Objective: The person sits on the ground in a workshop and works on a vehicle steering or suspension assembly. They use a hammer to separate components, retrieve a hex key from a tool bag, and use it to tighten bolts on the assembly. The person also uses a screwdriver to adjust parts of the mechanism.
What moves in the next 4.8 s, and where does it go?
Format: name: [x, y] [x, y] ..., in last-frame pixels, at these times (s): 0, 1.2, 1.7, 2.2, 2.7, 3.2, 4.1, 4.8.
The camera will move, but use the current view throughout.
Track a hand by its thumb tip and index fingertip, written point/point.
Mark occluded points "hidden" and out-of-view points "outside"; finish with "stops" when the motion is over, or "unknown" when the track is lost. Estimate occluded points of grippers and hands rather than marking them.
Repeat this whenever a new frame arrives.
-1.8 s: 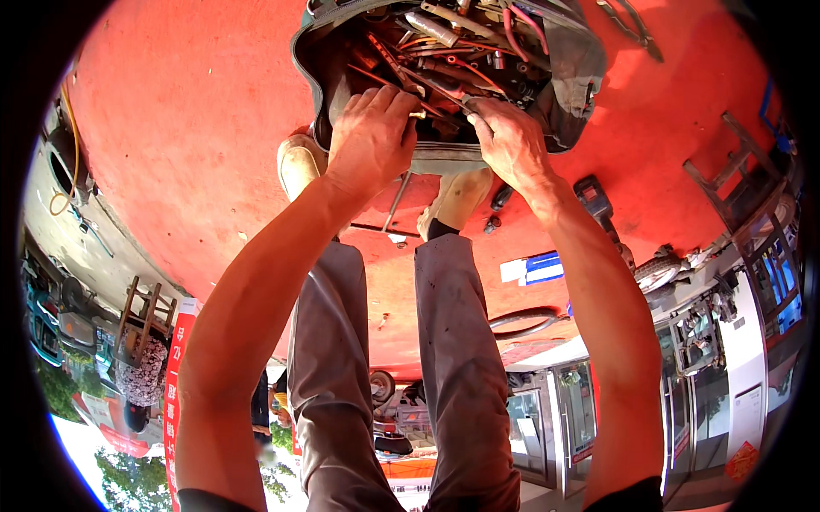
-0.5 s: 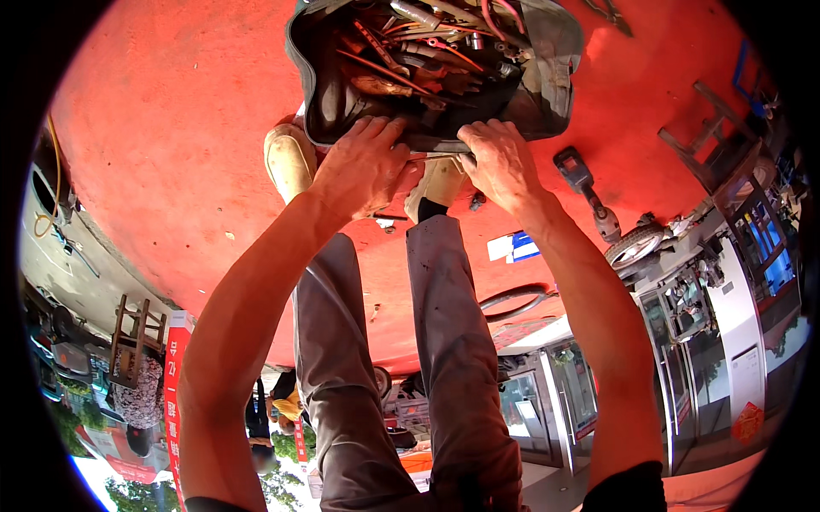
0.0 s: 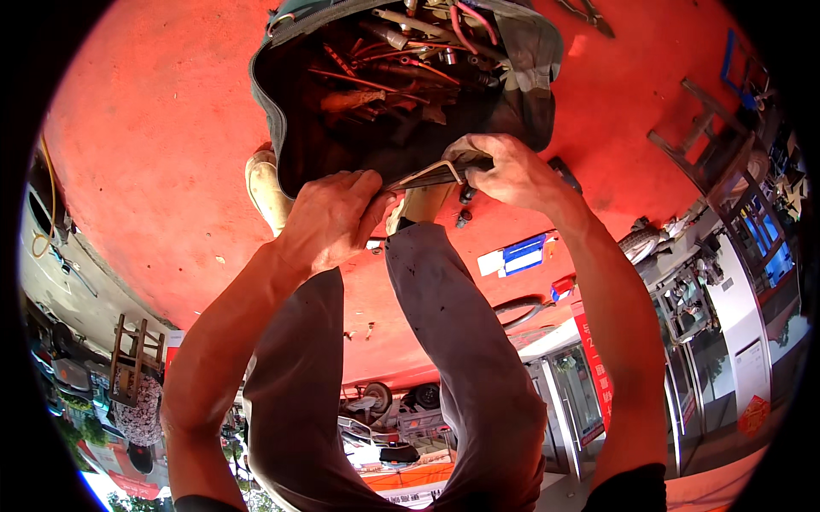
grey-green canvas tool bag: [404, 87] [424, 39] [424, 47] [416, 42] [407, 51] stops
L-shaped metal hex key: [420, 174] [412, 161] outside outside outside [450, 39] [441, 102] [285, 465]
left hand: [385, 199]/[372, 196] [368, 168]/[347, 153] outside outside [398, 17]/outside [358, 101]/[359, 90] [380, 127]/[404, 72] [294, 473]/[298, 469]
right hand: [473, 171]/[456, 157] outside outside [456, 44]/[443, 33] [459, 73]/[461, 58] [440, 62]/[460, 64] [487, 125]/[487, 142] outside

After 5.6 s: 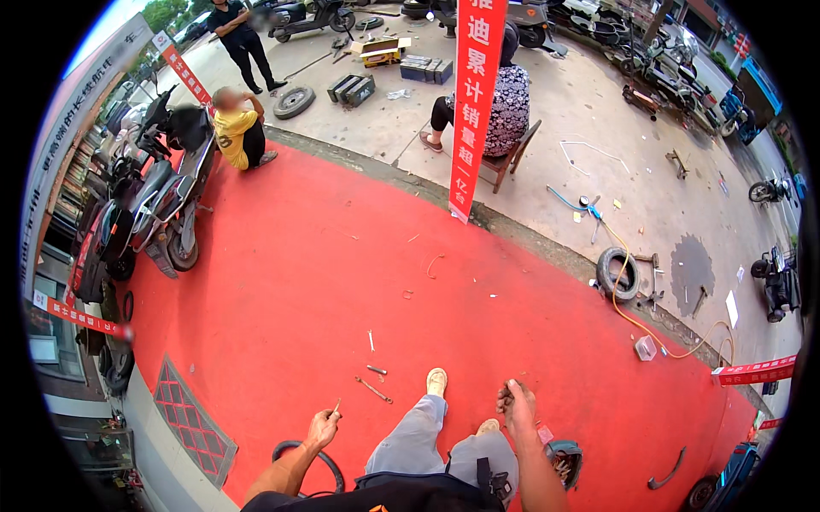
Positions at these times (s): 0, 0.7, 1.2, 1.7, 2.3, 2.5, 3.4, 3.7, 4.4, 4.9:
L-shaped metal hex key: [334, 411] [272, 207] [309, 87] [337, 64] [340, 48] [340, 53] [325, 27] [300, 32] [318, 22] [332, 38]
left hand: [339, 413]/[341, 419] [266, 214]/[276, 213] [273, 110]/[275, 113] [265, 76]/[266, 78] [269, 41]/[269, 43] [274, 30]/[274, 32] [303, 4]/[304, 5] outside [328, 2]/[329, 3] [340, 31]/[341, 32]
right hand: [512, 385]/[505, 387] [279, 201]/[280, 209] [309, 81]/[306, 87] [336, 61]/[335, 67] [336, 48]/[339, 51] [338, 54]/[338, 58] [324, 28]/[323, 31] [300, 32]/[299, 35] [318, 22]/[317, 24] [332, 38]/[331, 40]

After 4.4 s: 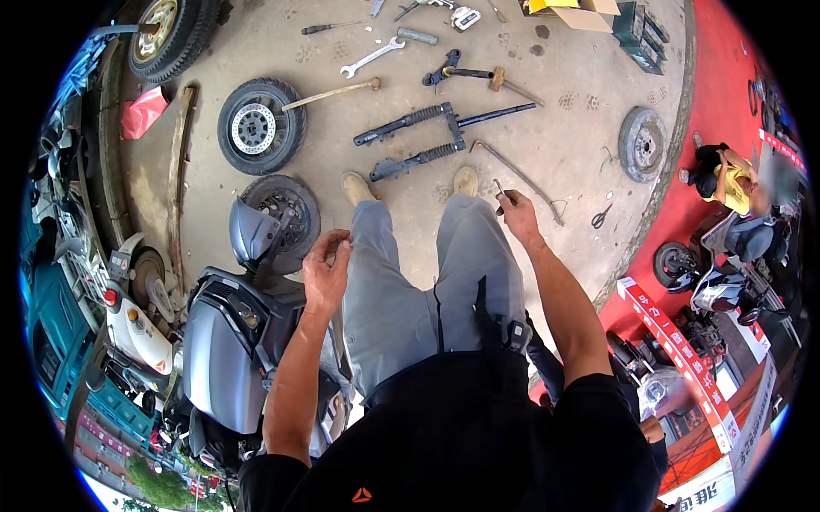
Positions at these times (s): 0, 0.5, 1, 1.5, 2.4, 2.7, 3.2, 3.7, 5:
L-shaped metal hex key: [501, 195] [460, 137] [457, 119] [451, 118] [451, 115] [451, 113] [456, 119] [469, 170] [469, 170]
short hammer with rusty yellow head: [510, 84] [510, 84] [510, 84] [510, 84] [510, 84] [510, 84] [510, 84] [510, 84] [455, 112]
left hand: [345, 242]/[344, 233] [397, 142]/[400, 135] [442, 118]/[438, 104] [445, 116]/[437, 104] [444, 113]/[436, 104] [444, 113]/[437, 103] [441, 116]/[437, 103] [428, 117]/[423, 105] [430, 117]/[424, 108]
right hand: [501, 195]/[499, 196] [461, 140]/[462, 142] [459, 121]/[457, 122] [452, 121]/[449, 122] [454, 114]/[451, 116] [454, 114]/[454, 115] [459, 120]/[454, 123] [486, 167]/[488, 165] [451, 116]/[457, 120]

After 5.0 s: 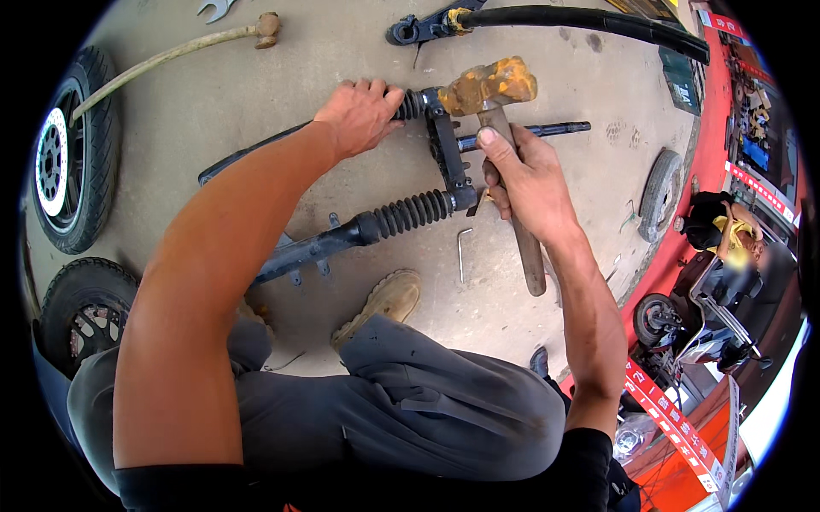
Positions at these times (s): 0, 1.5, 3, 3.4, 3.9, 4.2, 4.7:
black front suspension fork with ribbed boots: [407, 160] [412, 163] [402, 163] [401, 172] stops
short hammer with rusty yellow head: [495, 122] [474, 122] [520, 243] [458, 229] [480, 235] [487, 234] [507, 233]
left hand: [396, 123]/[384, 101] [400, 124]/[391, 102] [373, 127]/[382, 100] [379, 147]/[370, 114] [380, 166]/[355, 124] stops
right hand: [492, 131]/[491, 146] [465, 135]/[487, 145] [493, 244]/[481, 246] [432, 231]/[427, 248] [442, 232]/[431, 247] [457, 236]/[447, 253] [471, 235]/[464, 255]

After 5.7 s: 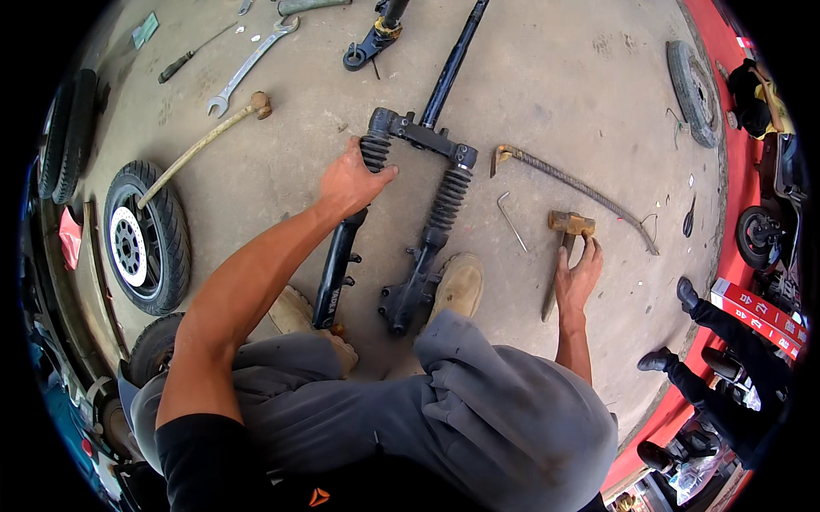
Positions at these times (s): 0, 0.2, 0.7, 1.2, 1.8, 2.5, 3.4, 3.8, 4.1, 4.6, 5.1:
L-shaped metal hex key: [511, 221] [509, 203] [471, 177] [424, 167] [473, 187] [517, 159] [525, 173] [496, 126] [492, 97] [514, 111] [513, 109]
black front suspension fork with ribbed boots: [413, 173] [418, 169] [413, 175] [419, 183] [443, 188] [464, 194] [454, 197] [445, 164] [445, 136] [437, 140] [432, 146]
left hand: [394, 170]/[356, 147] [401, 157]/[362, 138] [391, 109]/[385, 132] [436, 112]/[413, 130] [472, 115]/[440, 128] [500, 131]/[463, 129] [495, 132]/[460, 129] [453, 105]/[433, 114] [445, 85]/[425, 91] [448, 89]/[423, 90] [450, 100]/[421, 97]
right hand: [556, 249]/[572, 237] [505, 228]/[512, 211] [485, 179]/[477, 186] [450, 127]/[441, 149] [485, 136]/[475, 156] [504, 167]/[491, 175] [478, 175]/[479, 182] [463, 139]/[474, 120] [464, 116]/[467, 97] [497, 135]/[480, 146] [486, 103]/[484, 110]

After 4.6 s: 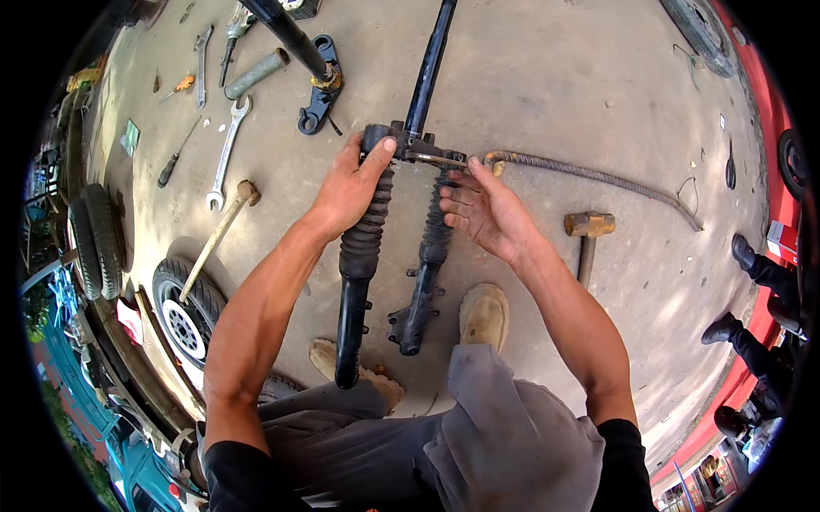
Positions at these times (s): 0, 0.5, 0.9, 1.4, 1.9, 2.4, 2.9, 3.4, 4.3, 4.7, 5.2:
L-shaped metal hex key: [446, 161] [441, 148] [448, 157] [456, 168] [454, 117] [449, 167] [443, 143] [425, 151] [451, 158] [361, 233] [443, 185]
black front suspension fork with ribbed boots: [404, 192] [398, 204] [394, 238] [401, 217] [409, 210] [410, 209] [377, 212] [370, 219] stops
left hand: [390, 140]/[377, 138] [395, 154]/[374, 151] [403, 175]/[385, 144] [408, 151]/[378, 138] [413, 210]/[386, 162] [396, 228]/[377, 159] [362, 236]/[352, 167] [357, 235]/[352, 165] [357, 231]/[352, 163] stops
right hand: [469, 161]/[457, 176] [444, 130]/[447, 137] [388, 180]/[378, 163] [485, 199]/[480, 195] [434, 129]/[437, 125] [465, 168]/[467, 176] [427, 151]/[424, 154] [424, 221]/[405, 194] [444, 215]/[426, 173] [420, 251]/[399, 204] [443, 229]/[430, 194]

